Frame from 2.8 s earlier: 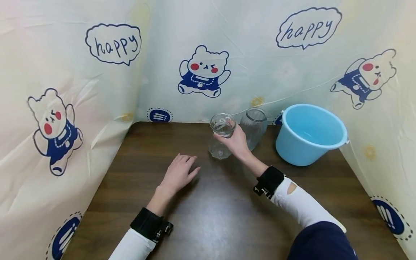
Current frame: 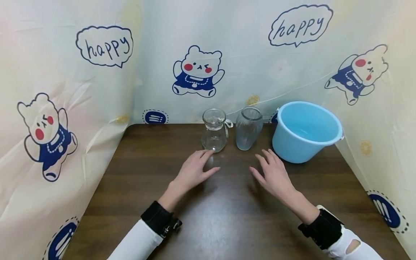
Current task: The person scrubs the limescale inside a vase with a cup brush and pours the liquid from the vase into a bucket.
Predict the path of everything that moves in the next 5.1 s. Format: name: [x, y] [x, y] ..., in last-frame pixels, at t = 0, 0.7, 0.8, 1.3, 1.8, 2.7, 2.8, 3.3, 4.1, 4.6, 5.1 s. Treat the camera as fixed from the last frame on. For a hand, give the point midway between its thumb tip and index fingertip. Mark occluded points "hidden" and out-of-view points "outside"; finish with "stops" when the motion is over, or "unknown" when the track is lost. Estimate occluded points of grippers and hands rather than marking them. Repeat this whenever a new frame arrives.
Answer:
gray ribbed glass vase: [248, 129] [248, 129] [248, 129] [251, 129] [250, 130] [232, 147] [230, 149] [224, 155] stops
left hand: [210, 158] [241, 123] [241, 122] [244, 120] [244, 122] [225, 141] [224, 143] [217, 149] [217, 149] [208, 150] [194, 156]
right hand: [247, 163] [251, 167] [251, 167] [255, 167] [257, 171] [254, 173] [254, 173] [252, 171] [250, 170] [267, 161] [274, 174]

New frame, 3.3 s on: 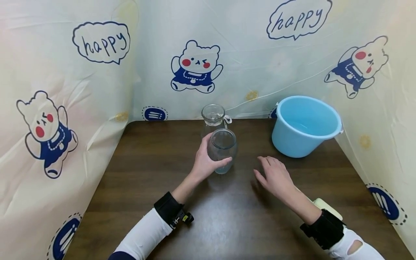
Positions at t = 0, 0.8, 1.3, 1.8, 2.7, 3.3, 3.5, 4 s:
green-handled sponge cup brush: [311, 200] [311, 200] [311, 200] [311, 200] [284, 188] [246, 157] [245, 138] [247, 107]
left hand: [216, 145] [215, 144] [207, 146] [193, 152] [187, 153] stops
right hand: [251, 166] [249, 165] [265, 156] [273, 169] [270, 173] [258, 142] [260, 124] [257, 91]

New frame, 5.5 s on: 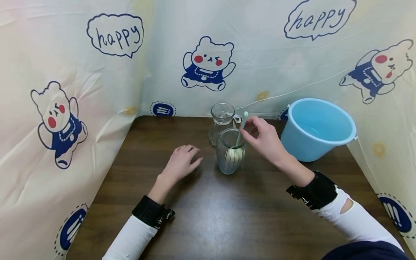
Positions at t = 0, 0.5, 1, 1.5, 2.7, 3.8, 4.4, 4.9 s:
left hand: [195, 156] [194, 156] [197, 155] [214, 143] [227, 145] stops
right hand: [235, 129] [239, 135] [241, 132] [236, 132] [238, 126] [238, 117] [231, 126] [227, 128]

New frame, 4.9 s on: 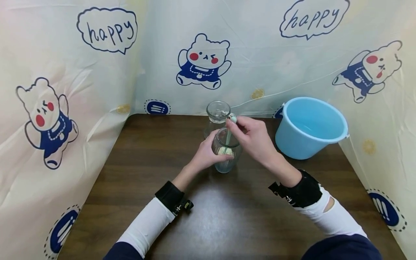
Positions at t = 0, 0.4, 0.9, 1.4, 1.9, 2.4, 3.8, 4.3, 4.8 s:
green-handled sponge cup brush: [228, 138] [234, 135] [235, 134] [239, 133] [241, 132] [240, 130] [228, 135] stops
right hand: [223, 126] [232, 121] [231, 117] [234, 116] [237, 115] [237, 112] [223, 118] [222, 116] [228, 115]

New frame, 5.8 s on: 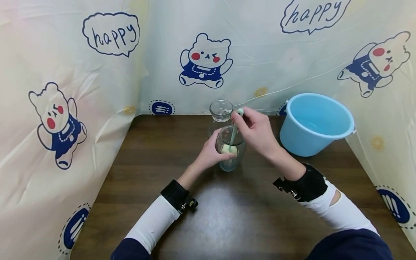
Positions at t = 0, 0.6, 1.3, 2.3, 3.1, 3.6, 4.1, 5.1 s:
green-handled sponge cup brush: [233, 135] [238, 133] [238, 135] [239, 127] [234, 126] [231, 128] [233, 125] [233, 135]
right hand: [227, 119] [233, 117] [232, 120] [233, 110] [228, 108] [224, 110] [228, 108] [226, 118]

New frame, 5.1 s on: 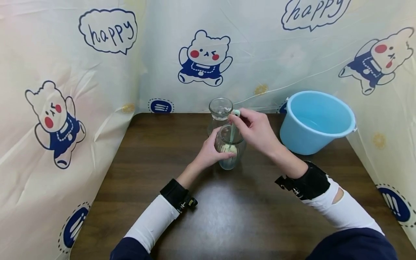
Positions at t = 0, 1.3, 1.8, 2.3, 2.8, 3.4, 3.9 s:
green-handled sponge cup brush: [232, 135] [238, 134] [240, 134] [240, 130] [239, 126] [235, 123] [233, 124]
right hand: [225, 118] [233, 122] [237, 121] [235, 114] [233, 110] [231, 106] [230, 109]

